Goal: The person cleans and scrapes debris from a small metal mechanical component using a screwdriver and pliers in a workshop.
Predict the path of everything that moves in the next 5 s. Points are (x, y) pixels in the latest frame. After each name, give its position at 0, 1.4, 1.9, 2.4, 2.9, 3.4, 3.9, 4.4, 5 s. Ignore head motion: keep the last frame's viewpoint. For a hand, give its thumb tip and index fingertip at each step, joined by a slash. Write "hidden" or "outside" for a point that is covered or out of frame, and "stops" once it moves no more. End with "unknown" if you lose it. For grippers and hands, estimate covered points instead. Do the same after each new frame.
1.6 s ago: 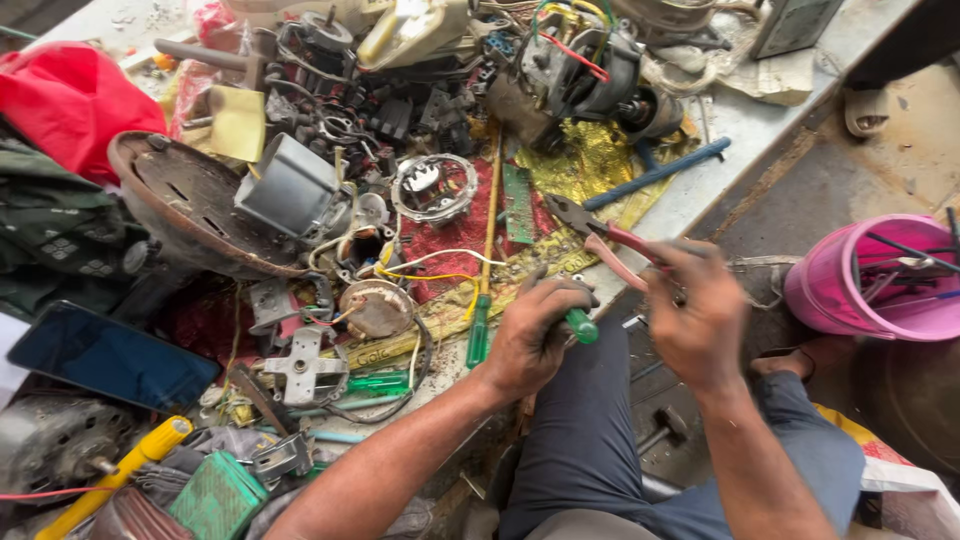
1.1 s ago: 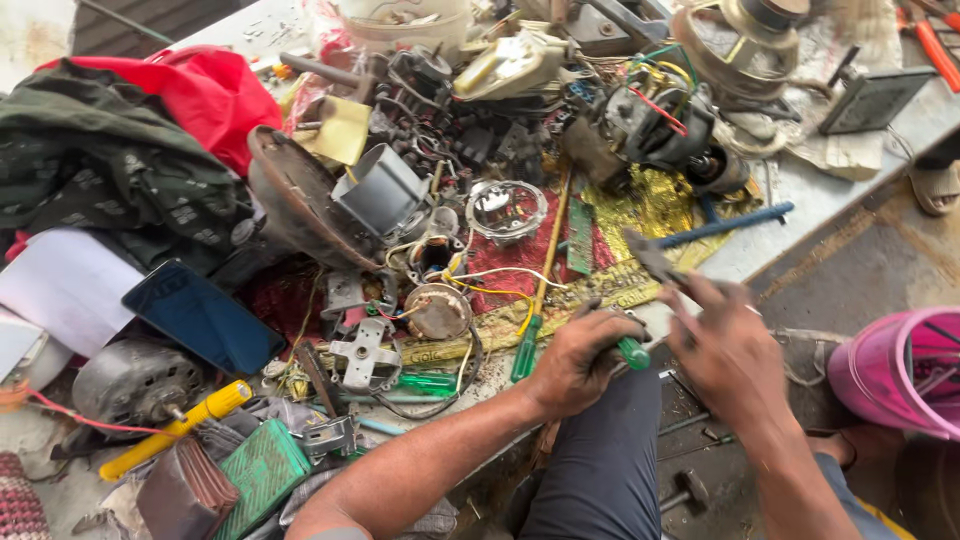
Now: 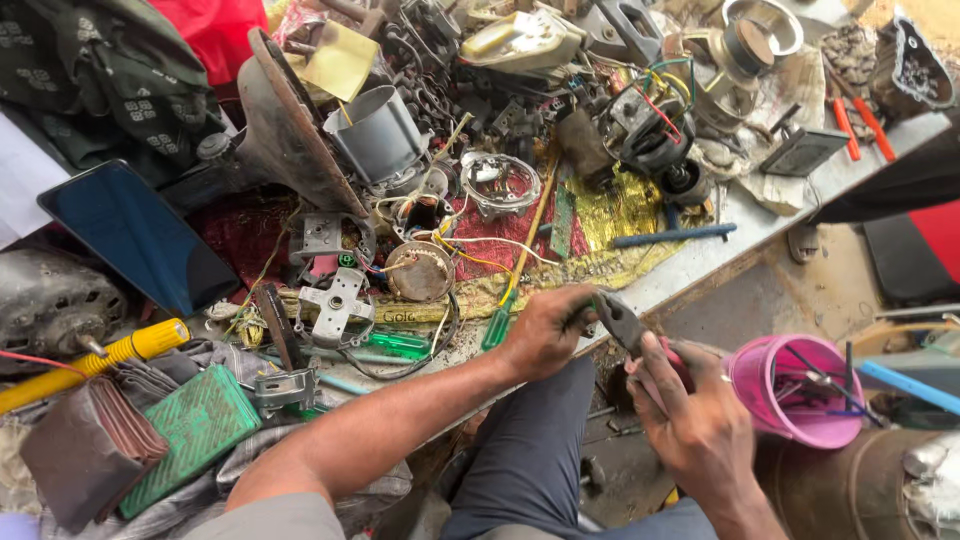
red and pink handled pliers: (645, 348) (630, 281) stops
short green-handled screwdriver: (582, 310) (506, 264) (521, 272) (529, 272) (529, 273) (530, 267) (537, 284) (550, 295) (559, 295)
small round metal housing: hidden (569, 317) (579, 319) (593, 330) (608, 331) (612, 327) (599, 328) (590, 327) (589, 334)
left hand: (597, 319)/(616, 306) (497, 252)/(530, 253) (538, 272)/(540, 265) (543, 277)/(541, 266) (545, 279)/(543, 268) (555, 283)/(546, 262) (568, 306)/(559, 281) (579, 316)/(560, 270) (580, 319)/(573, 259)
right hand: (658, 394)/(656, 353) (547, 350)/(605, 280) (556, 356)/(625, 274) (578, 362)/(639, 287) (573, 368)/(640, 294) (578, 364)/(640, 294) (581, 365)/(615, 296) (590, 370)/(603, 300) (576, 370)/(588, 307)

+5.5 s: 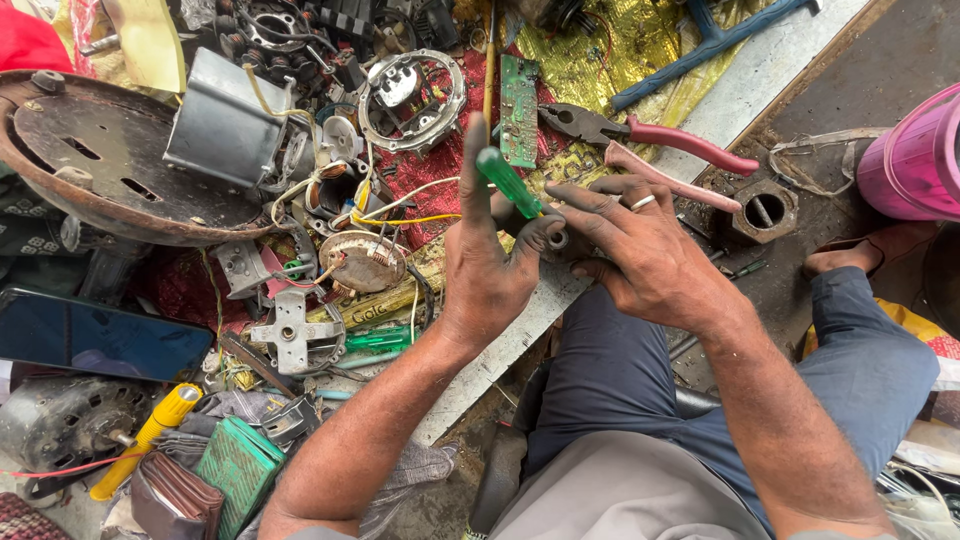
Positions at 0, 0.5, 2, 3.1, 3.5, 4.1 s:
short green-handled screwdriver: (518, 192) (520, 181) (515, 162) (560, 225) (564, 303) (524, 324)
small round metal housing: (564, 240) (562, 245) (552, 251) (566, 261) (564, 232) (565, 226)
left hand: (556, 219)/(470, 136) (555, 211)/(468, 130) (543, 208)/(470, 119) (569, 245)/(546, 181) (555, 271)/(575, 260) (573, 289)/(564, 279)
right hand: (584, 274)/(553, 206) (584, 276)/(553, 206) (585, 269)/(553, 225) (562, 274)/(582, 209) (559, 269)/(593, 219) (560, 262)/(600, 217)

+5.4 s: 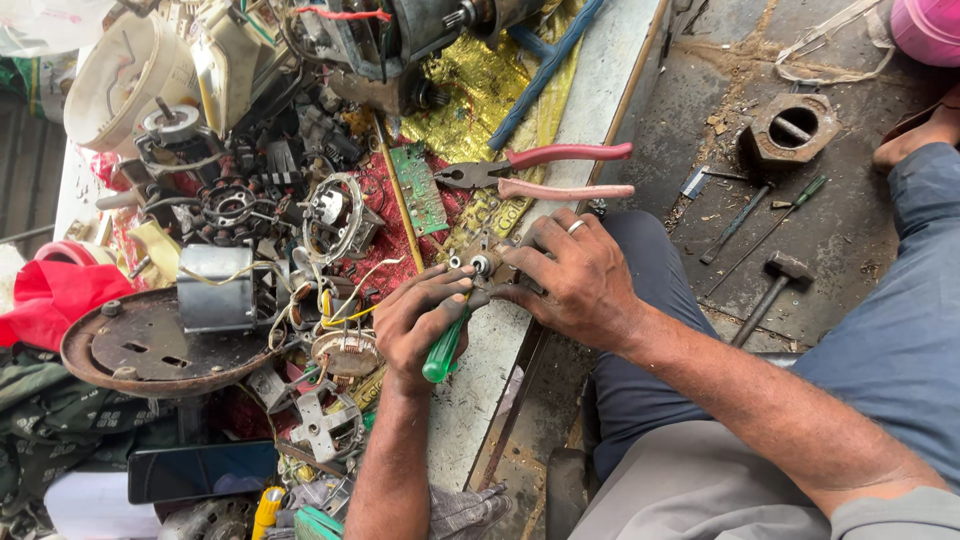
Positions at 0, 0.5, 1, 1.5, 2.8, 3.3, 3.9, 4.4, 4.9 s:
red and pink handled pliers: (513, 174) (513, 174) (513, 174) (498, 165) (493, 280) (548, 223) (569, 221) (550, 231) (547, 231)
short green-handled screwdriver: (447, 345) (433, 321) (439, 320) (449, 300) hidden (434, 254) (430, 280) (433, 287) (430, 277)
left hand: (484, 294)/(460, 299) (474, 282)/(452, 285) (464, 282)/(450, 282) (464, 271)/(453, 268) (467, 243)/(469, 242) (458, 253)/(437, 249) (451, 270)/(437, 266) stops
right hand: (499, 298)/(507, 255) (501, 293)/(506, 252) (515, 261)/(507, 214) (526, 210)/(484, 165) (517, 329)/(453, 326) (540, 279)/(511, 231) (565, 273)/(545, 226) (554, 281)/(532, 238) (547, 283)/(528, 236)

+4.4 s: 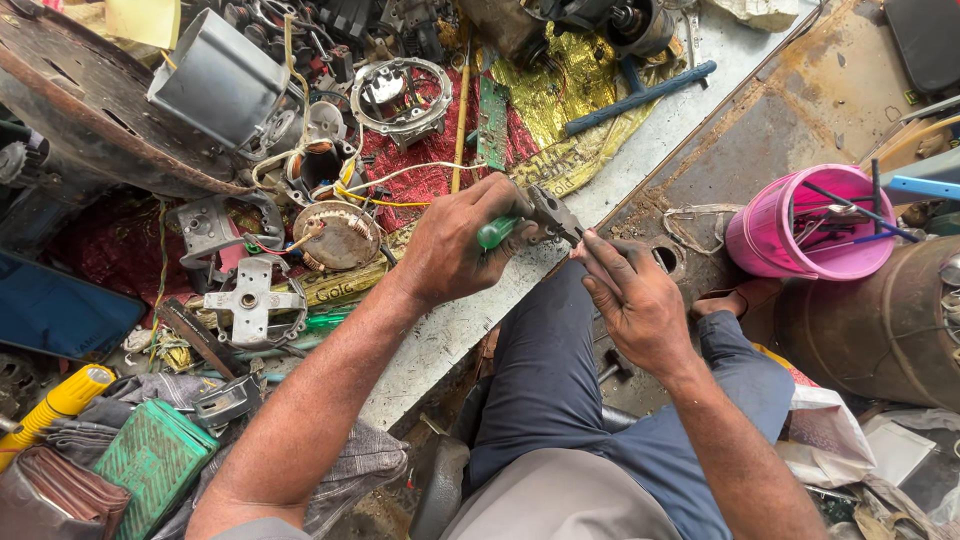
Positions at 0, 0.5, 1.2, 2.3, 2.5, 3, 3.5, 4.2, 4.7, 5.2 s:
red and pink handled pliers: (579, 240) (577, 240) (554, 246) (573, 268) (542, 249) (599, 174) (580, 176) stops
short green-handled screwdriver: (498, 231) (493, 221) hidden hidden hidden (452, 178) (562, 282) (635, 270) (627, 279) (605, 305)
small round metal housing: (531, 231) (531, 231) (531, 231) (531, 231) (531, 231) (531, 231) (520, 212) (518, 229) (494, 197) (478, 197)
left hand: (530, 233)/(522, 213) (524, 228)/(520, 207) (522, 237)/(518, 217) (515, 244)/(514, 220) (521, 240)/(523, 219) (500, 190)/(490, 185) (547, 275)/(547, 245) (509, 233)/(537, 206) (501, 200)/(501, 179) (451, 161)/(505, 143)
right hand: (585, 280)/(590, 235) (583, 279)/(588, 231) (589, 277)/(538, 249) (573, 307)/(540, 275) (572, 293)/(525, 255) (600, 208)/(628, 155) (540, 299)/(562, 254) (679, 284)/(652, 267) (669, 290)/(637, 282) (620, 324)/(609, 297)

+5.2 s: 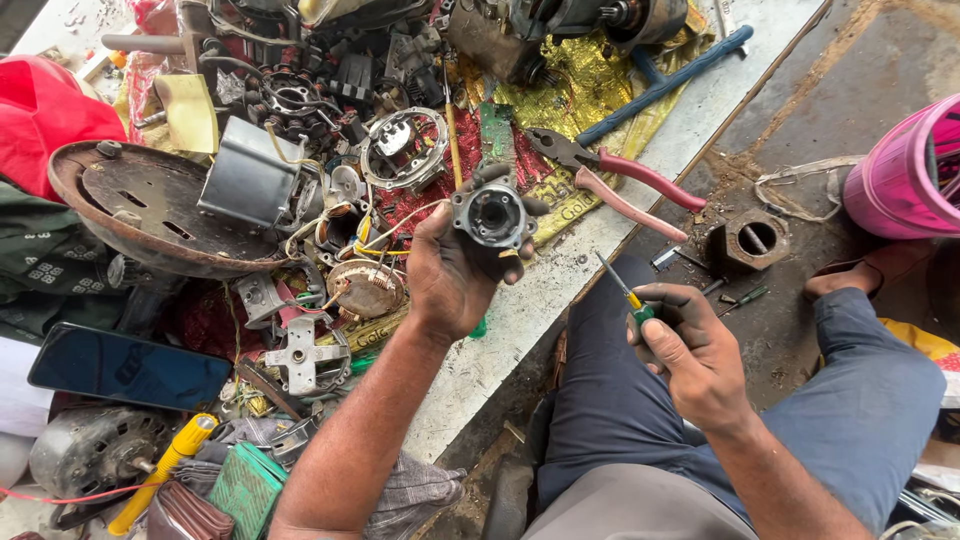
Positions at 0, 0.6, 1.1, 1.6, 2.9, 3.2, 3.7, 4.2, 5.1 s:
short green-handled screwdriver: (638, 307) (621, 323) (612, 308) (605, 312) (575, 308) (587, 315) (594, 322) (549, 312) (577, 323)
small round metal housing: (492, 218) (528, 258) (543, 275) (542, 288) (532, 291) (523, 287) (527, 296) (527, 295) (511, 297)
left hand: (443, 199)/(499, 166) (490, 238)/(552, 216) (515, 250)/(561, 241) (513, 250)/(566, 260) (510, 244)/(556, 266) (489, 233)/(553, 261) (500, 253)/(549, 271) (504, 259)/(547, 271) (480, 255)/(537, 268)
right hand: (655, 327)/(642, 298) (618, 335)/(612, 300) (620, 338)/(588, 288) (608, 335)/(573, 296) (581, 329)/(572, 299) (579, 330)/(571, 300) (596, 349)/(563, 307) (573, 351)/(559, 307) (572, 339)/(581, 301)

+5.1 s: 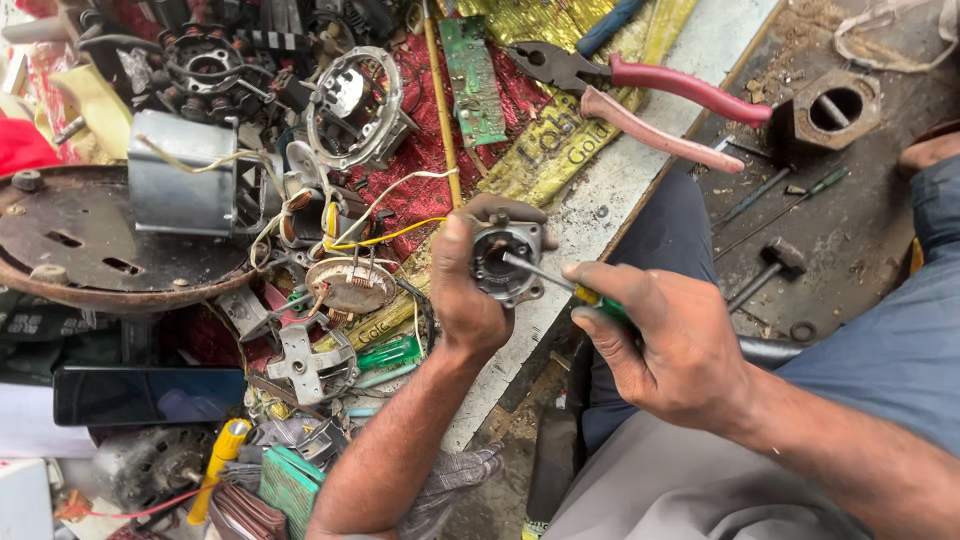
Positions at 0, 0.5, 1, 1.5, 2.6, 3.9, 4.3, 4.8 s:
short green-handled screwdriver: (588, 295) (590, 290) (532, 256) (528, 273) (517, 308) (601, 340) (661, 308) (701, 208)
small round metal housing: (506, 262) (508, 250) (506, 253) (514, 265) (472, 249) (502, 283) (533, 228) (550, 235)
left hand: (458, 218)/(539, 216) (459, 218)/(517, 208) (462, 208)/(508, 214) (481, 233)/(497, 277) (395, 205)/(436, 267) (456, 256)/(504, 243) (572, 263)/(541, 179) (570, 263)/(540, 179)
right hand: (584, 313)/(590, 269) (591, 320)/(540, 265) (569, 304)/(542, 257) (573, 318)/(547, 276) (537, 333)/(530, 306) (626, 370)/(629, 321) (645, 318)/(651, 281) (688, 238)/(710, 213)

